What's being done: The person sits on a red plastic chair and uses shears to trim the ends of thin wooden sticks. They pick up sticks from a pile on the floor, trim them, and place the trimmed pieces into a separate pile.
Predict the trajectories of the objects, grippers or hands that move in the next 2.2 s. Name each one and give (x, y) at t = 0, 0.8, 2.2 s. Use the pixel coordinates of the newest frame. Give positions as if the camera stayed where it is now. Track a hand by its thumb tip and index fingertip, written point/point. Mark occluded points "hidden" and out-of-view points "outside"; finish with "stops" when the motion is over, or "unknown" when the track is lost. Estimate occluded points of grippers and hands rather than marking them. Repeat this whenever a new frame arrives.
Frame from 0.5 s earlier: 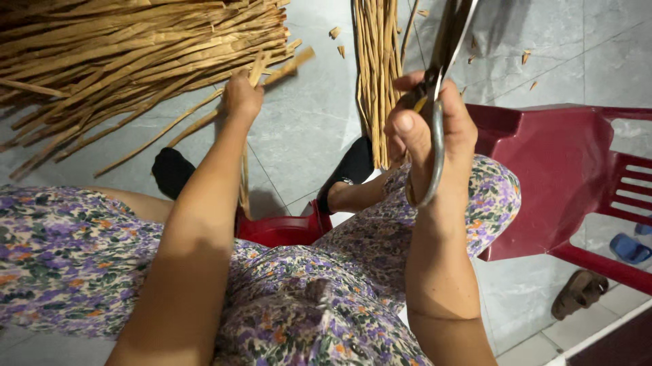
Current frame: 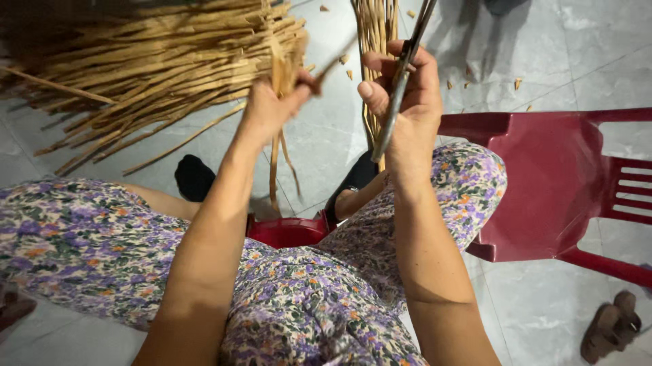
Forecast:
metal shears: (403, 73) (404, 78) (318, 102)
small bunch of tan sticks: (282, 91) (293, 122) (257, 116)
single tan stick: (306, 94) (336, 133) (300, 122)
left hand: (306, 91)/(310, 86) (326, 134)/(326, 118) (291, 104)/(289, 98)
right hand: (362, 86)/(397, 47) (345, 94)/(386, 59) (288, 153)/(324, 94)

